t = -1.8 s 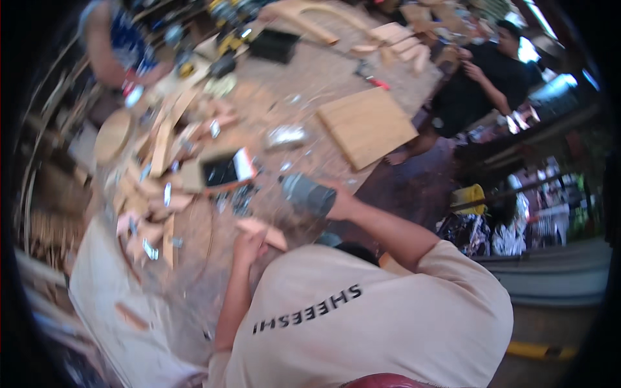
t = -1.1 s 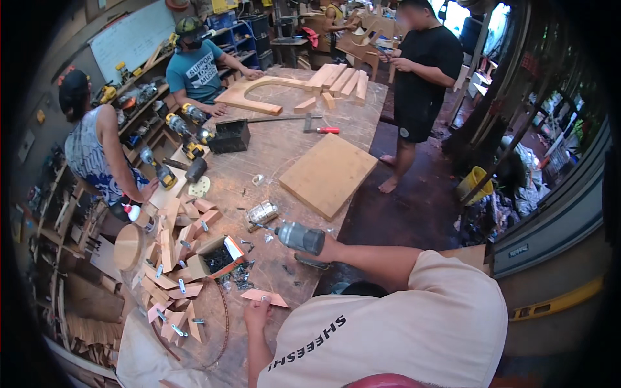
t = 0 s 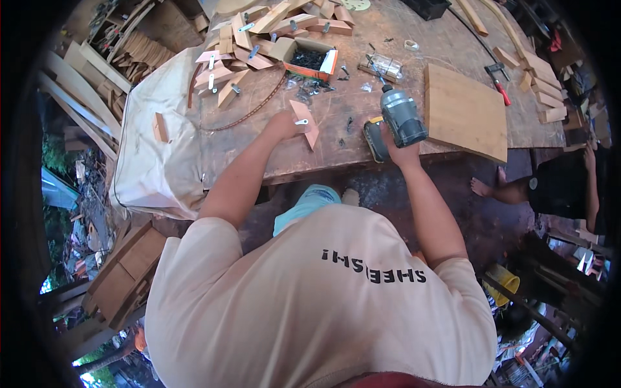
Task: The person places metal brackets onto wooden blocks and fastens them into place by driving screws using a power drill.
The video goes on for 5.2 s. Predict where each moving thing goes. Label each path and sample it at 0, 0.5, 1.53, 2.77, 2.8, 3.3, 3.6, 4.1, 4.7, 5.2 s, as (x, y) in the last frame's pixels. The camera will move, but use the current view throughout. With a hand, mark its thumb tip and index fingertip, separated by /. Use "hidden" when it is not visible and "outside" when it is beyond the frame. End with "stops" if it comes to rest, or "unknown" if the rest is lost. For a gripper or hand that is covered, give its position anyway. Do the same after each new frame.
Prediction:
grey cordless impact drill: (401, 118) (405, 121) (347, 126) (310, 108) (309, 108) (307, 105) (306, 103) (302, 102) (306, 103) (308, 107)
small trapezoid wooden block: (306, 124) (306, 125) (319, 128) stops
flat silver metal bracket: (301, 122) (301, 125) (311, 126) (313, 128) stops
left hand: (307, 128)/(294, 123) (308, 130)/(299, 129) (316, 131)/(318, 110) stops
right hand: (380, 124)/(386, 114) (382, 127)/(391, 117) (336, 144)/(347, 129) (315, 131)/(327, 116) (314, 130)/(326, 115) (322, 127)/(333, 114) (330, 116)/(334, 98) (328, 117)/(330, 101) (319, 129)/(329, 114) (319, 132)/(330, 117)

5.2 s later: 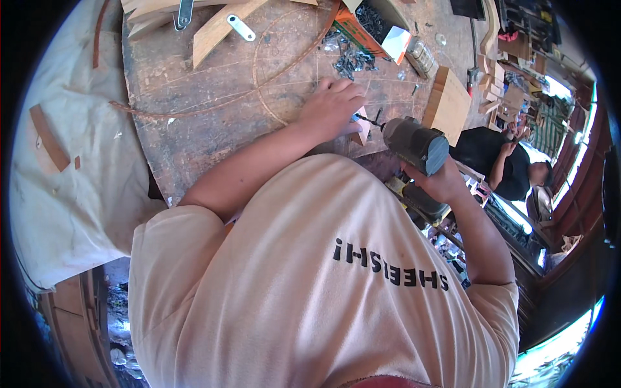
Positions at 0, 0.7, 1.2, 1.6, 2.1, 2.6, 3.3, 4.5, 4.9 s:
grey cordless impact drill: (415, 145) (418, 150) (429, 159) (452, 152) (462, 123) (463, 130) stops
small trapezoid wooden block: (360, 127) (361, 126) (360, 124) (356, 124) (349, 125) (380, 126) (364, 122) (377, 114) (379, 114)
flat silver metal bracket: (354, 118) (353, 117) (352, 115) (344, 117) (343, 112) (370, 119) hidden (322, 88) (321, 85)
left hand: (356, 125)/(365, 100) (357, 123)/(365, 101) (354, 124)/(365, 100) (338, 122)/(360, 97) (342, 113)/(348, 100) (376, 120)/(374, 111) (382, 124)/(374, 117) (332, 87)/(327, 80) (334, 88)/(326, 79)
right hand: (405, 165)/(407, 140) (404, 167)/(406, 143) (407, 171)/(411, 153) (423, 149)/(428, 135) (422, 105)/(424, 95) (414, 136)/(417, 120) (364, 129)/(359, 117) (408, 136)/(416, 119) (411, 137)/(422, 120)

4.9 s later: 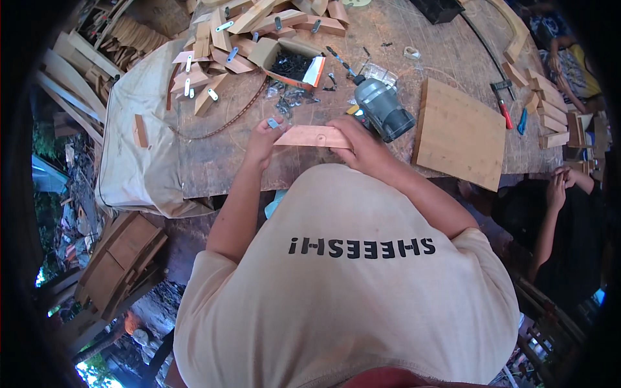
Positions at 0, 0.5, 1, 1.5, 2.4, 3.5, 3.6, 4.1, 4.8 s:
small trapezoid wooden block: (313, 137) (308, 145) (303, 141) (302, 142) (297, 143) (299, 145) (298, 145) (296, 145) (288, 147)
flat silver metal bracket: (273, 123) (262, 128) (307, 152) (307, 153) (301, 153) (302, 154) (303, 154) (292, 146) hidden
left hand: (283, 124)/(282, 120) (262, 121)/(266, 120) (303, 156)/(311, 147) (299, 157)/(308, 147) (301, 156)/(303, 156) (301, 157)/(306, 159) (300, 156)/(305, 159) (292, 143)/(289, 151) (283, 147)/(280, 139)
right hand: (336, 149)/(331, 124) (325, 152)/(324, 135) (318, 147)/(314, 131) (315, 149)/(310, 130) (309, 152)/(312, 138) (311, 156)/(312, 141) (311, 156)/(311, 140) (312, 168)/(306, 144) (305, 167)/(296, 150)

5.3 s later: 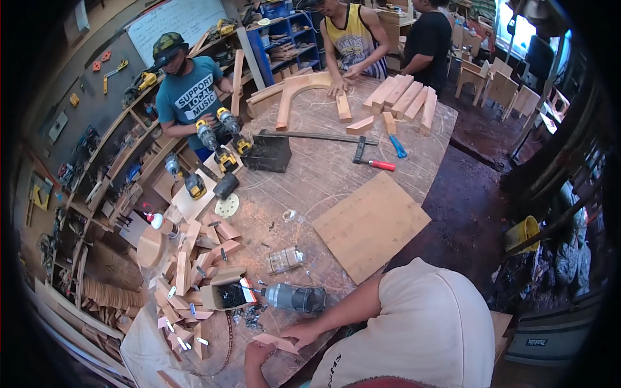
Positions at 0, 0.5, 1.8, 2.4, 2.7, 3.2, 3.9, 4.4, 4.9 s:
small trapezoid wooden block: (276, 343) (274, 343) (271, 341) (274, 338) (276, 325) stops
left hand: (274, 343)/(269, 347) (273, 341)/(269, 344) (271, 338)/(267, 341) (271, 333)/(268, 331) (276, 323)/(272, 324) (278, 326)/(274, 328) (273, 328)/(275, 333) (274, 327)/(274, 331) (273, 327)/(272, 328)
right hand: (298, 347)/(284, 337) (297, 346)/(280, 336) (305, 347)/(285, 336) (300, 343)/(278, 331) (303, 335)/(289, 321) (332, 316)/(326, 316) (329, 312)/(329, 312) stops

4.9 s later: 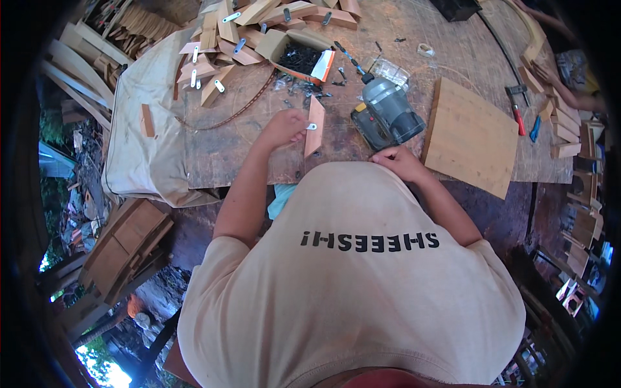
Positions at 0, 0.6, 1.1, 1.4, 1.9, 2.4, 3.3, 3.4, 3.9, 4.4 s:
right hand: (374, 156)/(373, 159) (375, 156)/(375, 159) (375, 155)/(375, 160) (394, 152)/(393, 155) (359, 36)/(358, 37) (311, 55)/(311, 56) (312, 52)/(307, 53) (311, 46)/(303, 46) (345, 33)/(344, 32) (335, 27)/(330, 34)

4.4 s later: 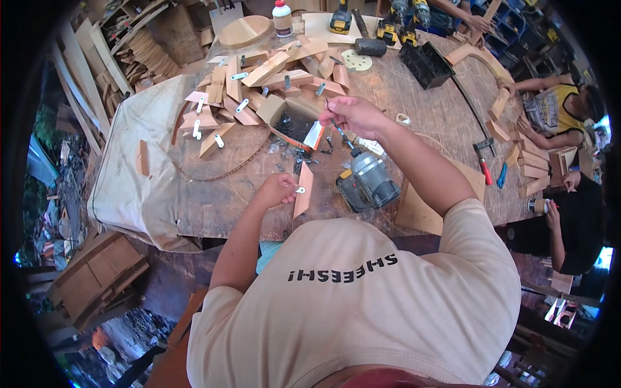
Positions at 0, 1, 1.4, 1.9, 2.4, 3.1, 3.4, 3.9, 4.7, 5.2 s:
grey cordless impact drill: (373, 179) (373, 179) (373, 179) (373, 179) (373, 179) (377, 179) (359, 182) (380, 186) (354, 201) (341, 197)
black screw: (327, 105) (327, 112) (326, 114) (325, 114) (325, 114) (328, 113) (326, 121) (324, 135) (299, 190) (292, 190)
left hand: (297, 184)/(295, 186) (297, 184)/(295, 186) (297, 184)/(295, 186) (296, 185)/(296, 187) (296, 185)/(296, 187) (296, 185)/(296, 186) (284, 188)/(286, 190) (295, 187)/(297, 188) stops
right hand: (330, 102)/(325, 107) (332, 109)/(327, 118) (330, 111)/(327, 120) (343, 117)/(333, 123) (409, 170)/(384, 165) (356, 203)/(364, 171) (340, 188)/(339, 167) (364, 199)/(363, 184) (371, 218)/(362, 201) (364, 216)/(352, 201)

